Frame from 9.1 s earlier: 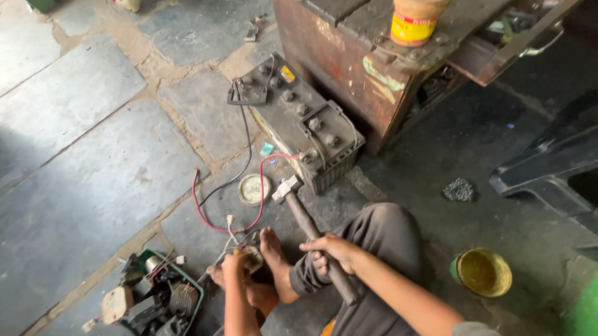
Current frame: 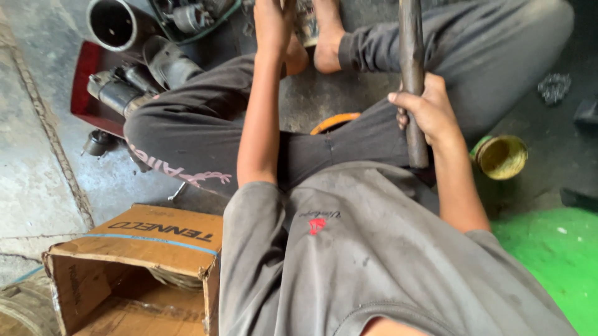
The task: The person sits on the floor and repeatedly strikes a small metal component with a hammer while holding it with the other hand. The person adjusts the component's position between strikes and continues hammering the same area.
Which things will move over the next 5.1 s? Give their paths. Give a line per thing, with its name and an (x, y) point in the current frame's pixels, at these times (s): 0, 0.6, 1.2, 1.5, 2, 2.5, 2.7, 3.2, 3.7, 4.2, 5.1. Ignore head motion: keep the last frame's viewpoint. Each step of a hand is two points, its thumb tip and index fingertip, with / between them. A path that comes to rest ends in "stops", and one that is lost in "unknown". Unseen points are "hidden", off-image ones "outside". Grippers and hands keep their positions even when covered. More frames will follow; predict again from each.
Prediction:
wooden-handled hammer: (412, 65) (409, 56) (393, 57) (332, 6) (343, 36) (340, 29) (349, 0) outside (376, 14) (354, 16) (375, 3)
right hand: (392, 95)/(403, 92) (390, 90)/(401, 86) (376, 94)/(383, 88) (330, 53)/(337, 47) (331, 58)/(337, 57) (329, 64)/(339, 60) (340, 54)/(349, 49) (353, 32)/(365, 13) (357, 49)/(367, 33) (338, 54)/(344, 26) (353, 49)/(363, 43)

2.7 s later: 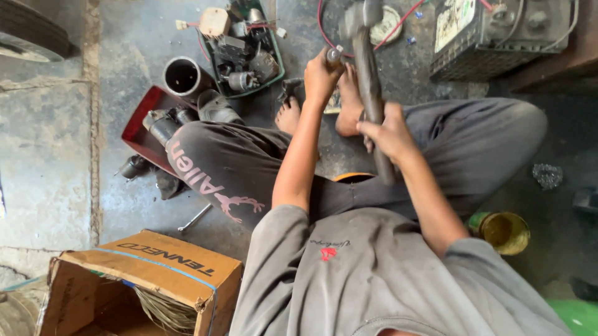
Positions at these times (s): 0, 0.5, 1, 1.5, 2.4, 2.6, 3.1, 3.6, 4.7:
wooden-handled hammer: (370, 86) (392, 80) (391, 98) (375, 96) (391, 90) (391, 90) (383, 93) (374, 102) (368, 107)
amber-handled screwdriver: (334, 59) (329, 53) (327, 60) (329, 60) (332, 60) (333, 60) (324, 67) (325, 70) (316, 72)
left hand: (343, 63)/(334, 55) (339, 58)/(333, 48) (336, 58)/(325, 53) (340, 60)/(332, 57) (345, 61)/(316, 27) (344, 59)/(309, 25) (339, 57)/(326, 65) (339, 55)/(327, 67) (330, 67)/(321, 73)
right hand: (359, 124)/(367, 121) (372, 108)/(382, 96) (374, 120)/(383, 110) (359, 121)/(366, 102) (370, 121)/(379, 118) (372, 120)/(380, 117) (366, 126)/(375, 123) (362, 131)/(368, 127) (355, 134)/(360, 129)

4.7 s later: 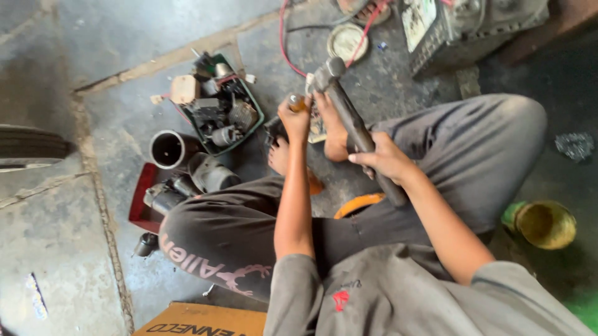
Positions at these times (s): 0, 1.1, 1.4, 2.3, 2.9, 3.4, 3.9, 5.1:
wooden-handled hammer: (356, 128) (354, 118) (349, 113) (354, 117) (364, 130) (357, 129) (359, 126) (356, 124)
amber-handled screwdriver: (296, 104) (302, 98) (306, 98) (286, 100) (289, 111) (284, 103) (281, 102) (291, 85)
left hand: (309, 95)/(302, 104) (314, 88)/(304, 92) (316, 94)/(308, 95) (301, 88)/(288, 92) (301, 97)/(294, 107) (297, 95)/(286, 99) (293, 97)/(274, 92) (300, 81)/(289, 76)
right hand: (351, 158)/(355, 151) (347, 149)/(353, 145) (341, 153)/(348, 145) (344, 150)/(351, 147) (350, 149)/(357, 147) (345, 154)/(354, 150) (348, 150)/(356, 147) (346, 139)/(351, 140)

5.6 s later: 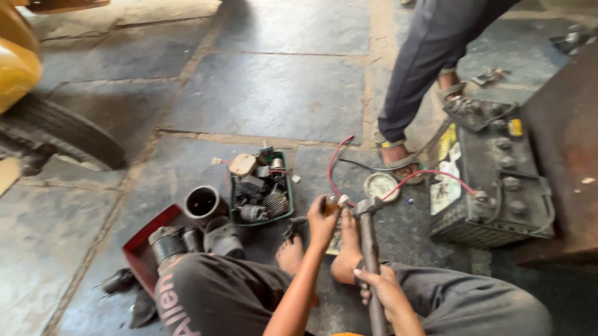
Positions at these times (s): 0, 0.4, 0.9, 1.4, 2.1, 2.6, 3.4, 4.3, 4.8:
wooden-handled hammer: (371, 259) (372, 262) (375, 251) (373, 254) (383, 255) (401, 253) (380, 264) (370, 262) (366, 263)
amber-handled screwdriver: (330, 204) (329, 202) (341, 215) (355, 239) (357, 222) (359, 210) (321, 209) (318, 210) (317, 212)
left hand: (339, 205)/(330, 198) (338, 204)/(318, 184) (345, 214)/(331, 188) (360, 238)/(361, 206) (365, 247)/(376, 227) (368, 209)/(361, 184) (326, 210)/(320, 194) (327, 211)/(318, 199) (324, 213)/(316, 201)
right hand: (358, 272)/(363, 275) (357, 272)/(362, 275) (358, 256)/(365, 269) (355, 254)/(360, 266) (365, 252)/(372, 260) (382, 235)/(390, 240) (364, 267)/(369, 271) (355, 268)/(359, 273) (351, 270)/(356, 276)

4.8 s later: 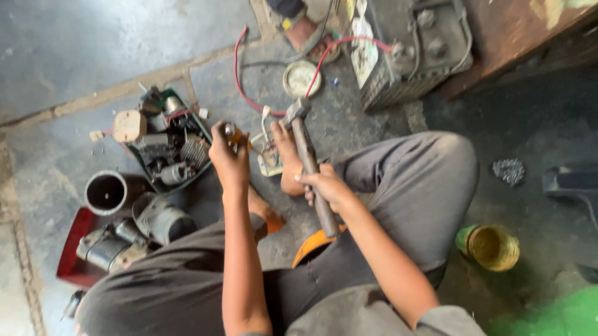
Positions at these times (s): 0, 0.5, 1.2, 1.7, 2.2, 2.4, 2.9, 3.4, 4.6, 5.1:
wooden-handled hammer: (309, 163) (310, 165) (307, 163) (299, 156) (286, 138) (289, 140) (303, 147) (306, 132) (327, 141) (335, 145)
amber-handled screwdriver: (236, 137) (240, 135) (237, 135) (240, 132) (254, 133) (246, 138) (241, 138) (225, 121) (234, 140) (244, 137)
left hand: (246, 135)/(229, 126) (248, 133)/(232, 126) (247, 132)/(237, 130) (251, 131)/(241, 130) (258, 135)/(248, 128) (251, 135)/(240, 134) (246, 134)/(231, 126) (241, 111)/(225, 108) (247, 138)/(232, 132) (256, 135)/(243, 128)
right hand: (298, 176)/(305, 179) (298, 178)/(304, 180) (296, 173)/(301, 178) (294, 181)/(300, 178) (292, 175)/(292, 162) (296, 179)/(296, 167) (300, 176)/(307, 176) (300, 154)/(306, 155) (316, 171)/(322, 169) (325, 173)/(331, 172)

